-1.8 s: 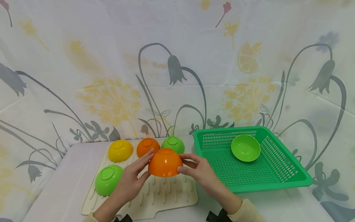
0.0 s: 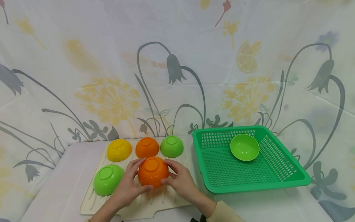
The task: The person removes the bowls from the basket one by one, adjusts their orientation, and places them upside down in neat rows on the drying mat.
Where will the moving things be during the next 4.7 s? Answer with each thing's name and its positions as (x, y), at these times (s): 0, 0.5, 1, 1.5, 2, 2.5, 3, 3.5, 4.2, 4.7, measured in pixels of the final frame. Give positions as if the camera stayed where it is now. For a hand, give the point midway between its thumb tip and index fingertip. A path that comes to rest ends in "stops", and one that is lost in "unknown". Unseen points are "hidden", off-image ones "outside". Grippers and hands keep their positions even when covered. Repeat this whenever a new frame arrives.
orange plastic bowl: (153, 172) (148, 175) (145, 175) stops
left hand: (153, 171) (149, 171) (146, 171) stops
right hand: (163, 169) (157, 171) (155, 171) (155, 172) (156, 167) (175, 150) (225, 128) (247, 131) (252, 137) (254, 138)

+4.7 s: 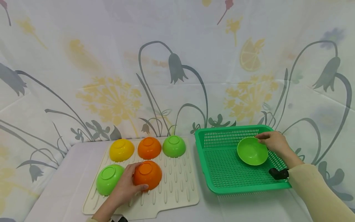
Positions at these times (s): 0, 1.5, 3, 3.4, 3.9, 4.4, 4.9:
green plastic bowl: (252, 151) (233, 149) (184, 178) (178, 178) (177, 174) (176, 172) (174, 170)
left hand: (148, 173) (148, 171) (168, 171) (168, 172) (167, 171) stops
right hand: (258, 138) (239, 139) (193, 164) (189, 163) stops

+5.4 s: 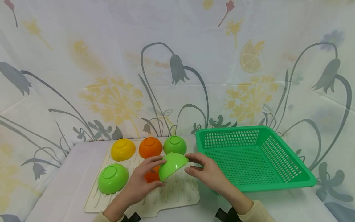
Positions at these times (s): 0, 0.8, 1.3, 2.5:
left hand: (168, 172) (173, 177) (169, 171) (175, 170)
right hand: (186, 161) (185, 163) (185, 164) (182, 167)

